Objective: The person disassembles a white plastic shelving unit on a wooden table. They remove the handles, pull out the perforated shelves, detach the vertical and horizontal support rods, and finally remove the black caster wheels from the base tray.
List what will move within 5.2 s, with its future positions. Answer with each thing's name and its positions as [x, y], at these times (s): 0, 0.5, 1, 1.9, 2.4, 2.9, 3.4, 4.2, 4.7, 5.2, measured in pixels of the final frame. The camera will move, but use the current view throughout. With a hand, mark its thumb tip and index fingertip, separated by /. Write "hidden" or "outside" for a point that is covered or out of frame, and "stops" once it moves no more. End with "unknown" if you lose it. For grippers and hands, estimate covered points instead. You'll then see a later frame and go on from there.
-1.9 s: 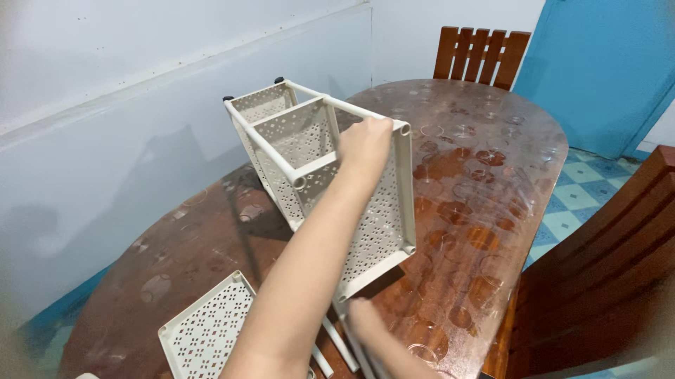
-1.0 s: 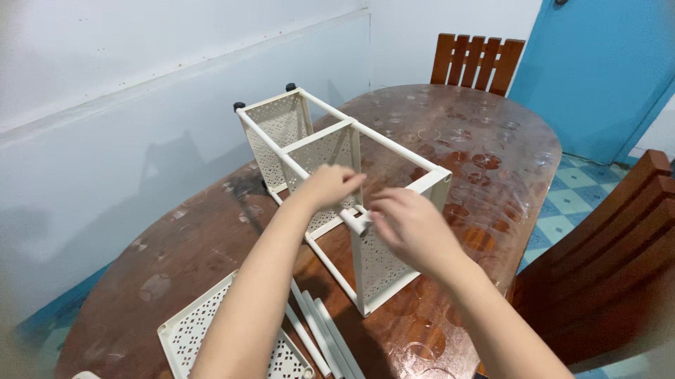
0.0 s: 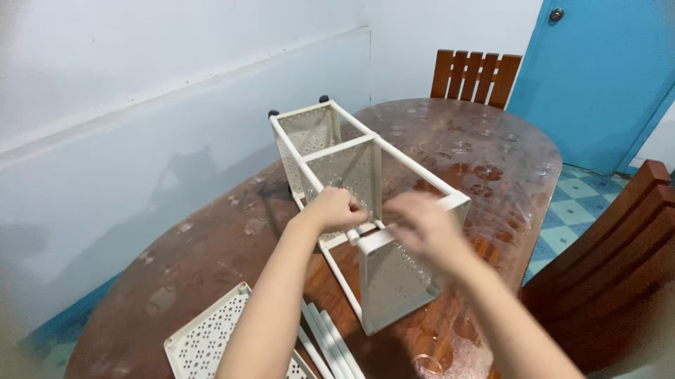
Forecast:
white shelving unit base tray with black casters: [308, 142] [309, 146] [311, 148] [310, 140] [335, 169] [336, 167] [336, 163] [321, 168] [328, 170] [328, 173]
white perforated shelf tray: [409, 265] [393, 297] [403, 303] [446, 260] [471, 241] [456, 280] [445, 282] [395, 300] [380, 323] [377, 336]
white perforated shelf tray: [346, 181] [337, 197] [339, 203] [354, 177] [388, 188] [378, 203] [374, 206] [345, 213] [345, 218] [343, 224]
white plastic rod: hidden hidden hidden hidden [479, 152] [471, 186] [465, 197] [431, 208] [433, 218] [430, 224]
white plastic rod: [342, 282] hidden hidden hidden hidden [443, 232] [436, 236] [413, 243] hidden hidden
white plastic rod: [413, 166] [403, 183] [409, 189] [410, 142] [356, 202] [352, 232] [347, 243] [299, 250] [289, 261] [284, 272]
white plastic rod: [327, 200] [305, 220] [308, 228] [339, 240] [376, 287] [362, 300] [355, 301] [324, 292] [306, 287] [302, 298]
left hand: [362, 217]/[354, 217] [431, 217]/[443, 207] [435, 223]/[429, 220] [443, 170]/[446, 159] [388, 219]/[379, 213] [371, 268]/[373, 256] [362, 266]/[359, 266] [316, 259]/[327, 257] [453, 251]/[461, 247] [450, 261]/[450, 261]
right hand: [393, 229]/[388, 210] [445, 242]/[434, 225] [448, 241]/[449, 238] [468, 186]/[458, 181] [412, 249]/[391, 226] [375, 277]/[393, 276] [368, 289]/[377, 284] [464, 229]/[472, 220] [452, 256]/[452, 254] [449, 268]/[449, 261]

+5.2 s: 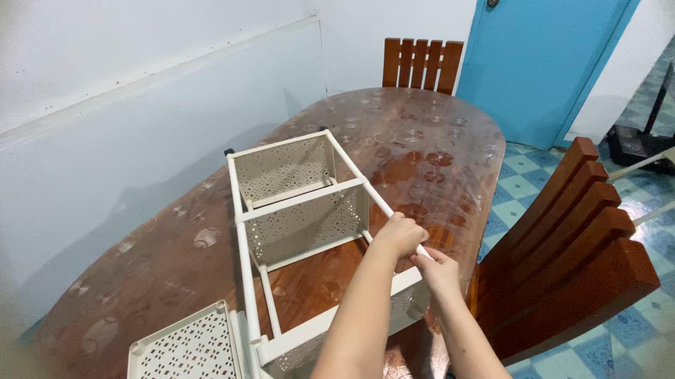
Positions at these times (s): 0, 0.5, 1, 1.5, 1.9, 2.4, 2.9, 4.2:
white shelving unit base tray with black casters: [284, 172] [283, 159] [274, 153] [245, 156] [236, 157] [223, 145] [209, 169] [209, 169]
white perforated shelf tray: [348, 332] [371, 329] [373, 308] [376, 292] [348, 322] [361, 368] outside [196, 372]
white perforated shelf tray: [306, 223] [305, 203] [299, 201] [293, 200] [277, 215] [257, 204] [252, 219] [252, 219]
white plastic rod: [392, 215] [402, 182] [375, 170] [278, 222] [243, 251] [229, 243] [224, 262] [254, 220]
white plastic rod: hidden hidden [394, 213] [371, 176] [350, 195] [331, 185] [334, 201] [334, 201]
white plastic rod: [248, 279] [240, 245] [238, 281] [303, 320] [295, 324] [286, 328] [276, 333] [276, 333]
white plastic rod: [270, 303] [272, 295] hidden hidden hidden [339, 273] [343, 290] [343, 290]
left hand: [414, 249]/[414, 249] [421, 195]/[425, 199] [390, 190]/[398, 189] [291, 240]/[305, 240] [377, 230]/[391, 217] [358, 220]/[365, 202] [323, 234]/[347, 195] outside
right hand: [414, 257]/[413, 250] [417, 270]/[421, 252] [451, 239]/[431, 248] [397, 204]/[402, 183] [379, 233]/[381, 221] [399, 275]/[395, 241] [434, 279]/[421, 247] [266, 259]/[270, 215]

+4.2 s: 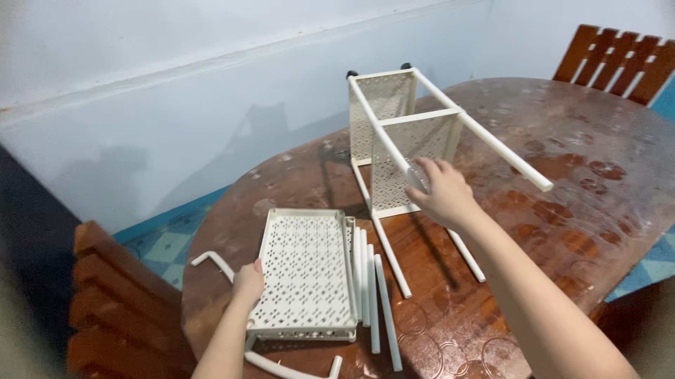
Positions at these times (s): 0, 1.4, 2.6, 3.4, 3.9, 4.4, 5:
white shelving unit base tray with black casters: [382, 111] [389, 135] [398, 127] [409, 132] [419, 131] [397, 133] [402, 134]
white perforated shelf tray: [415, 160] [467, 187] [457, 190] [453, 201] [458, 201] [458, 197] [465, 197]
white plastic rod: [401, 160] [538, 218] [410, 306] hidden hidden hidden [452, 268]
white plastic rod: [504, 151] [608, 165] [592, 180] [595, 212] [612, 218] [514, 266] hidden
white plastic rod: [391, 257] [469, 304] [441, 291] [431, 309] [426, 304] [449, 309] [451, 314]
white plastic rod: [462, 248] [540, 270] [515, 269] [514, 290] [513, 293] [518, 284] [523, 274]
white plastic rod: [363, 189] [390, 214] [396, 221] [395, 225] [391, 217] [387, 209] [400, 220]
left hand: [258, 259]/[259, 272] [429, 146]/[403, 149] [420, 141]/[401, 141] [414, 152]/[406, 152] [415, 150]/[394, 141] [418, 152]/[394, 141] [425, 151]/[399, 141]
right hand: [407, 191]/[420, 158] [490, 208]/[491, 180] [397, 290]/[404, 278] [527, 159]/[531, 160] [525, 160]/[529, 166] [469, 241]/[468, 226] [415, 266]/[421, 252]

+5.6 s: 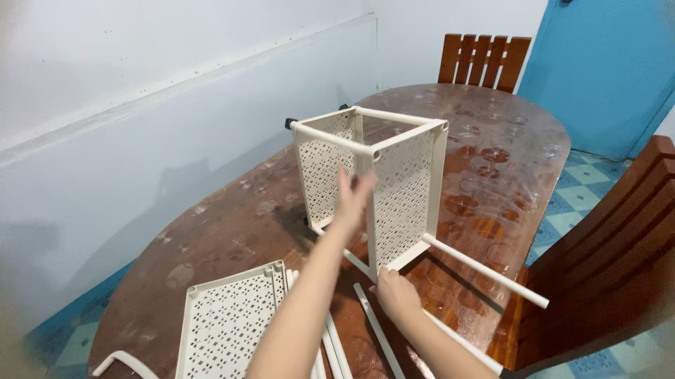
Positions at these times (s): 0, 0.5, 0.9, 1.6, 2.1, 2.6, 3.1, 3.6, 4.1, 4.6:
white shelving unit base tray with black casters: [328, 168] [332, 167] [328, 172] [325, 176] [324, 176] [327, 176] [335, 177] [342, 166] [368, 171] [363, 174]
white perforated shelf tray: [405, 198] [415, 197] [379, 199] [367, 188] [369, 197] [384, 200] [404, 221] [405, 236] [422, 248] [423, 255]
white plastic rod: [441, 327] [447, 336] [410, 345] hidden hidden hidden hidden hidden hidden hidden
white plastic rod: [485, 271] [483, 280] [479, 291] [486, 288] [447, 309] [371, 338] [371, 338] hidden hidden hidden
white plastic rod: [346, 253] [335, 248] hidden hidden hidden hidden [335, 251] [341, 262] [349, 261] [359, 271]
left hand: [367, 174]/[340, 170] [384, 218]/[378, 218] [342, 215]/[341, 216] [326, 198]/[332, 206] [330, 207]/[333, 213] [349, 216]/[351, 220] [370, 235]/[365, 235] [356, 189]/[354, 187] [358, 166]/[353, 167] [366, 212]/[379, 205]
right hand: [374, 288]/[386, 279] [372, 287]/[380, 291] [378, 308]/[377, 307] [429, 252]/[433, 246] [421, 259]/[413, 272] [395, 271]/[391, 264] [347, 188]/[360, 175] [347, 200]/[359, 196] [369, 224]/[366, 206] [456, 183]/[469, 178]

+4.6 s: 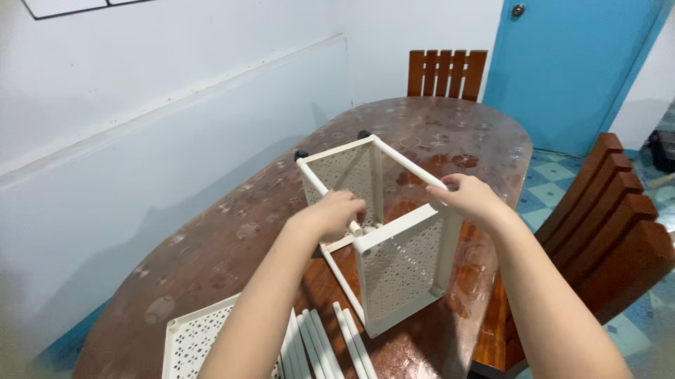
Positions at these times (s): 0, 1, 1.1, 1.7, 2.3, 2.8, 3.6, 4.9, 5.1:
white shelving unit base tray with black casters: [342, 187] [342, 196] [341, 196] [343, 202] [316, 209] [325, 205] [315, 218] hidden hidden
white perforated shelf tray: [406, 263] [400, 299] [403, 292] [415, 236] [371, 180] [391, 190] [358, 177] [339, 186] [369, 173]
left hand: [347, 224]/[359, 217] [431, 192]/[458, 177] [427, 182]/[454, 165] [387, 328]/[381, 293] [371, 278]/[364, 249] [366, 269]/[361, 261] [345, 250]/[345, 243] [404, 262]/[397, 242] [412, 267]/[414, 249]
right hand: [431, 190]/[444, 184] [454, 207]/[442, 214] [461, 199]/[448, 212] [463, 114]/[452, 134] [357, 279]/[340, 264] [365, 294]/[357, 285] [439, 231]/[399, 200] [399, 215]/[387, 221] [421, 219]/[411, 227]

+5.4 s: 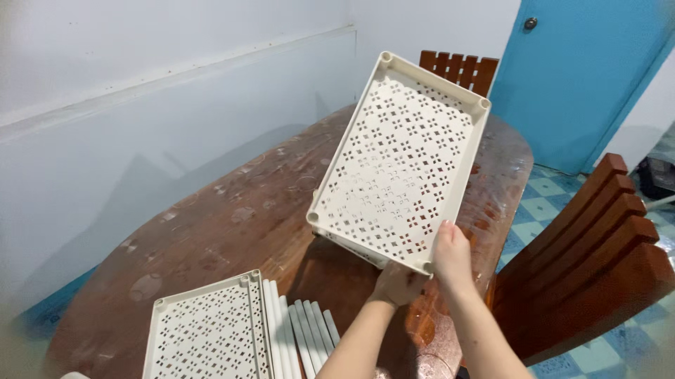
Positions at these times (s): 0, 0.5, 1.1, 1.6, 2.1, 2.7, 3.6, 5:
white shelving unit base tray with black casters: [353, 247] [413, 199] [428, 197] [344, 214] [344, 214] [344, 214] [344, 214] [376, 259]
white perforated shelf tray: [401, 166] [338, 207] [356, 179] [418, 158] [406, 239] [254, 323] [203, 371] [207, 363]
white plastic rod: hidden hidden hidden hidden [476, 293] [467, 279] [353, 369] [353, 369]
white plastic rod: hidden hidden hidden hidden [347, 233] [347, 233] [347, 233] [428, 296]
left hand: [429, 268]/[429, 257] [388, 242]/[387, 233] [391, 239]/[386, 232] [363, 215]/[356, 216] [356, 256]/[360, 254] outside/[198, 371] outside [359, 285]/[344, 276]
right hand: [447, 221]/[432, 226] [407, 228]/[397, 237] [406, 225]/[397, 233] [447, 226]/[434, 226] [447, 283]/[435, 287] [476, 307]/[486, 289] [345, 249]/[366, 217] [416, 282]/[412, 292]

